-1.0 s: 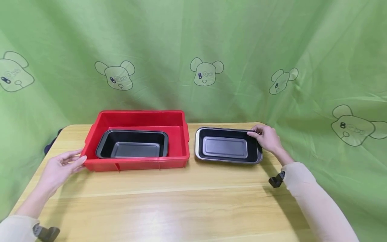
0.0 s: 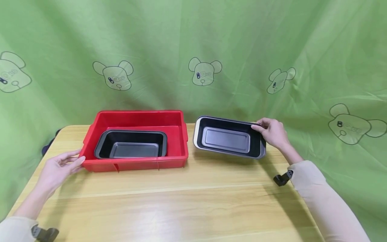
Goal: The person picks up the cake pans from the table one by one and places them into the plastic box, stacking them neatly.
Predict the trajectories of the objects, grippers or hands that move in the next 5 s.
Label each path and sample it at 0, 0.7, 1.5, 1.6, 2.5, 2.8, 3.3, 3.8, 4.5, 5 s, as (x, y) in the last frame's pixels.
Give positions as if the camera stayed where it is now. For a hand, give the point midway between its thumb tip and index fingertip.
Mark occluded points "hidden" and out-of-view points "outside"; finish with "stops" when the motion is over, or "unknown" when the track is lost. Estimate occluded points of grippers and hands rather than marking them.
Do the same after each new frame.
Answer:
dark metal rectangular cake pan: (229, 138) (222, 132) (201, 130) (198, 131) (175, 131) (166, 130) (153, 132) (145, 136) (136, 139) (132, 140)
right hand: (262, 126) (256, 121) (236, 119) (234, 119) (212, 119) (203, 118) (190, 117) (181, 121) (173, 124) (169, 125)

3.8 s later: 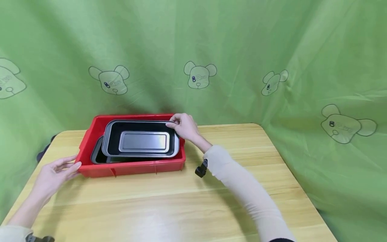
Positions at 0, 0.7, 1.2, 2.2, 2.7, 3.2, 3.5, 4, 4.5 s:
dark metal rectangular cake pan: (141, 139) (133, 142) (128, 144) (129, 146) stops
right hand: (178, 124) (169, 127) (166, 128) (165, 131) stops

